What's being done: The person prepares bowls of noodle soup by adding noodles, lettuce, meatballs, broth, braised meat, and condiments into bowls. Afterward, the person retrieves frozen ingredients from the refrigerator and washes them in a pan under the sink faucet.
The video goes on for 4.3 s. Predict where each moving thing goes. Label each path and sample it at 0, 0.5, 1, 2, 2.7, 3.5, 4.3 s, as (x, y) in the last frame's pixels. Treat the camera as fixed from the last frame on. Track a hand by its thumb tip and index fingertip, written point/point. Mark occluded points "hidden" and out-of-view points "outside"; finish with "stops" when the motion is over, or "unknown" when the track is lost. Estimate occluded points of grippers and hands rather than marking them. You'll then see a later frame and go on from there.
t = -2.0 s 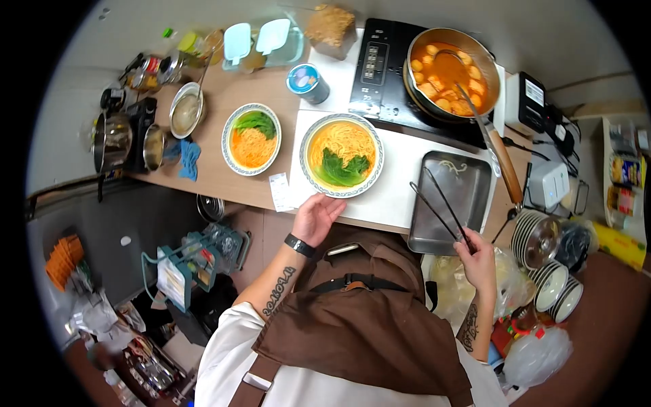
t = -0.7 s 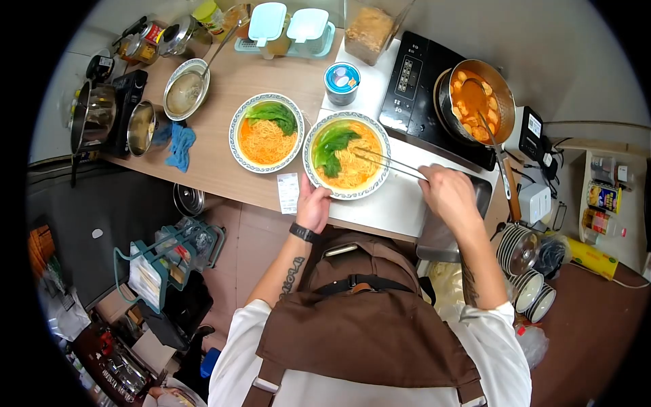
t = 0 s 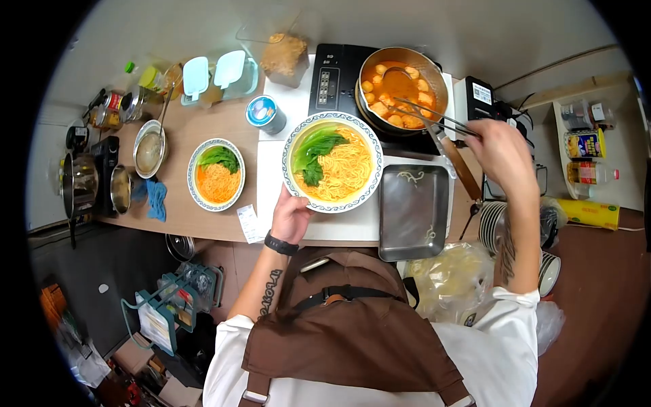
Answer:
patterned bowl of noodle soup: (332, 162) (338, 151) (336, 151) (328, 145) (325, 139) stops
metal tongs: (437, 118) (427, 117) (423, 113) (418, 106) (386, 151) (395, 142) (412, 110)
left hand: (305, 199)/(302, 169) (311, 189)/(308, 163) (311, 189)/(305, 159) (305, 184)/(299, 156) (305, 178)/(298, 150) stops
right hand: (473, 138)/(473, 130) (470, 137)/(469, 133) (456, 124)/(457, 120) (453, 117)/(456, 114) (435, 158)/(433, 150) (448, 147)/(446, 143) (455, 125)/(455, 119)

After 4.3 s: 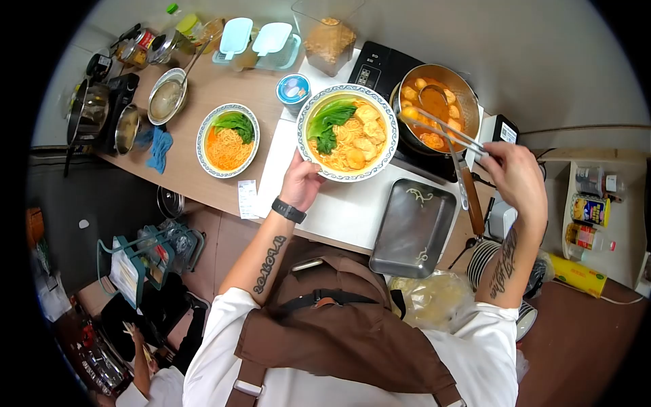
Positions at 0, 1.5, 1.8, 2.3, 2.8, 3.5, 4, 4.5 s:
patterned bowl of noodle soup: (347, 133) (320, 156) (308, 175) (314, 181) stops
patterned bowl of noodle soup: (228, 140) (228, 140) (228, 140) (228, 139) (240, 148) (366, 139) (360, 137) (358, 131)
metal tongs: (448, 132) (353, 173) (342, 184) (437, 133) (448, 114) (407, 130) (456, 97) (430, 163)
left hand: (316, 166)/(315, 137) (295, 191)/(291, 160) (292, 207)/(288, 181) (222, 172)/(220, 157) (223, 191)/(223, 166) (329, 170)/(329, 138) (327, 171)/(324, 137) (326, 163)/(323, 133)
right hand: (484, 159)/(485, 154) (393, 190)/(392, 174) (382, 205)/(382, 186) (465, 175)/(472, 161) (475, 137)/(476, 134) (445, 149)/(446, 141) (483, 121)/(485, 120) (473, 185)/(475, 175)

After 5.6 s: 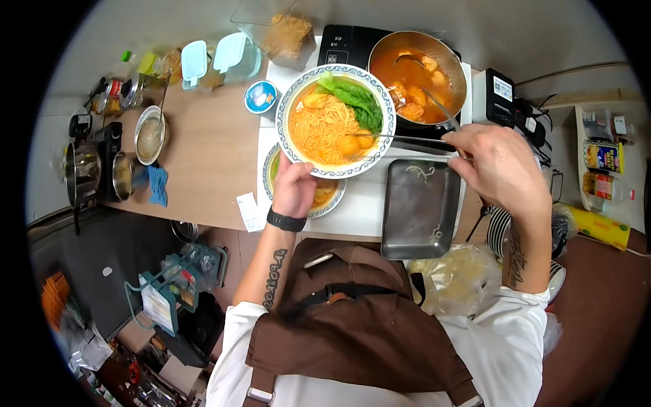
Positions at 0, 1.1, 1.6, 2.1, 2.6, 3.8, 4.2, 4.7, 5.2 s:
patterned bowl of noodle soup: (336, 121) (336, 125) (331, 124) (330, 121) (328, 118) (323, 121) (311, 133) (211, 214) (127, 275)
metal tongs: (405, 140) (359, 106) (428, 96) (365, 141) (433, 99) (363, 155) (417, 166) (413, 212) hidden
left hand: (309, 165)/(300, 132) (308, 167)/(301, 134) (305, 167)/(297, 134) (307, 161)/(300, 130) (304, 160)/(297, 128) (301, 166)/(290, 130) (288, 180)/(280, 145) (215, 254)/(211, 224) (142, 299)/(140, 278)
right hand: (463, 158)/(460, 143) (412, 113)/(415, 109) (470, 113)/(473, 116) (410, 148)/(407, 136) (476, 113)/(476, 109) (420, 167)/(422, 158) (454, 210)/(457, 189) (410, 242)/(428, 239) (138, 223)/(133, 204)

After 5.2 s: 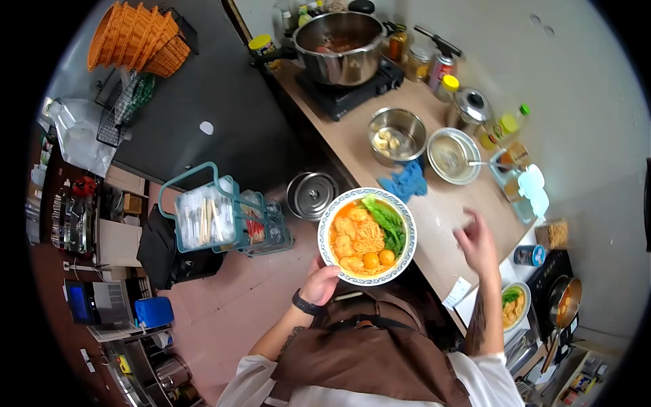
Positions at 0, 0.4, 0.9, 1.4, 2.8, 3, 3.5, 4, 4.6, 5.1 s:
patterned bowl of noodle soup: (367, 236) (288, 159) (286, 105) (295, 94) (292, 91) (293, 92) (371, 151) (464, 240) (477, 241) (477, 241)
long steel ladle: hidden (360, 42) (347, 24) (360, 27) (305, 54) (305, 51) (432, 166) (503, 276) (519, 284) (530, 280)
left hand: (338, 270)/(338, 240) (266, 193)/(266, 174) (265, 127)/(268, 120) (272, 114)/(275, 108) (272, 111)/(272, 102) (271, 113)/(273, 103) (333, 168)/(344, 147) (440, 248)/(446, 232) (496, 309)/(498, 290) (491, 308)/(497, 290)
right hand: (455, 232)/(464, 214) (366, 31)/(372, 29) (347, 14)/(347, 25) (380, 10)/(376, 18) (338, 41)/(341, 45) (332, 47)/(342, 51) (494, 228)/(483, 214) (505, 318)/(504, 310) (509, 318)/(514, 312) (529, 314)/(529, 306)

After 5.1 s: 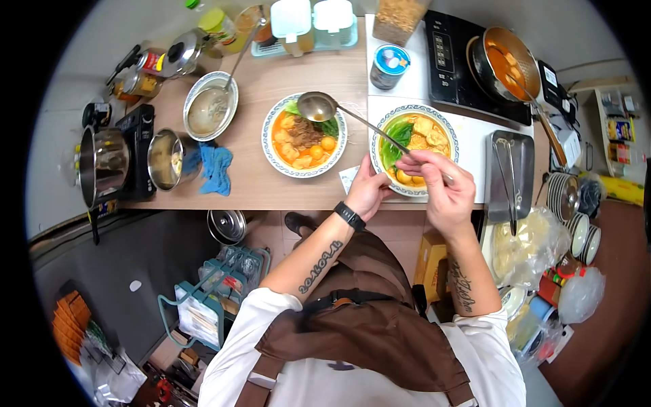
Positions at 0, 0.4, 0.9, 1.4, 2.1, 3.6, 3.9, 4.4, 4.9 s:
patterned bowl of noodle soup: (414, 150) (326, 187) (158, 232) (124, 233) (117, 225) (112, 233) (117, 231) (147, 221) (223, 179)
long steel ladle: (366, 124) (304, 111) (73, 165) (83, 182) (82, 162) (88, 223) (81, 163) hidden hidden
left hand: (391, 179)/(385, 148) (297, 230)/(293, 188) (163, 266)/(158, 240) (130, 260)/(129, 244) (122, 253)/(123, 238) (119, 258)/(120, 246) (126, 260)/(124, 247) (147, 255)/(148, 233) (218, 217)/(213, 196)
right hand: (422, 165)/(412, 153) (426, 90)/(397, 91) (60, 140)/(68, 137) (78, 177)/(83, 173) (69, 143)/(76, 144) (71, 222)/(76, 215) (71, 155)/(76, 151) (91, 167)/(85, 143) (401, 11)/outside

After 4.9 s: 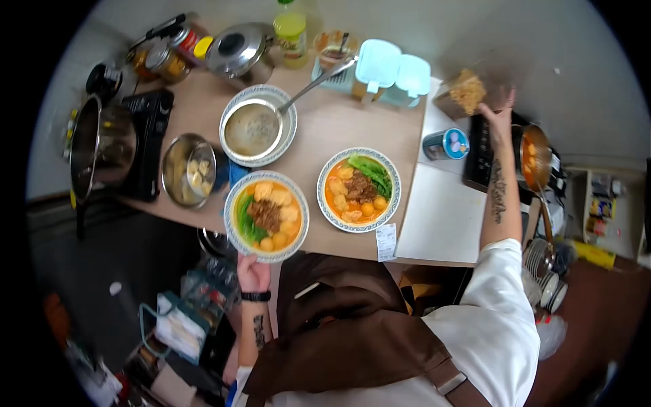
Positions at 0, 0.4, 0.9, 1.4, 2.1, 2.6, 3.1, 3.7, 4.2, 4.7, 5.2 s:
patterned bowl of noodle soup: (267, 217) (277, 203) stops
clear container of fried flakes: (466, 94) (495, 91) (420, 241) (408, 235) (365, 246) (329, 241) (459, 179) (471, 94) stops
blue can: (446, 144) (446, 144) (446, 144) (446, 144) (446, 144) (446, 144) (446, 144) (446, 144) (419, 167) (382, 182) (388, 195)
left hand: (255, 256)/(246, 229) (271, 241)/(262, 223) (253, 264)/(255, 249) (253, 285)/(255, 276) (250, 294)/(252, 289) (246, 301)/(248, 298) (244, 286)/(245, 281) (281, 293)/(276, 286) (278, 290)/(272, 283) (271, 304)/(268, 297) (263, 303)/(260, 296)
right hand: (480, 103)/(512, 87) (526, 92)/(548, 74) (416, 254)/(430, 196) (397, 248)/(412, 193) (345, 269)/(362, 201) (301, 269)/(294, 204) (487, 232)/(544, 152) (487, 137)/(514, 126) (421, 186)/(420, 147) (387, 199)/(366, 171) (389, 216)/(381, 180)

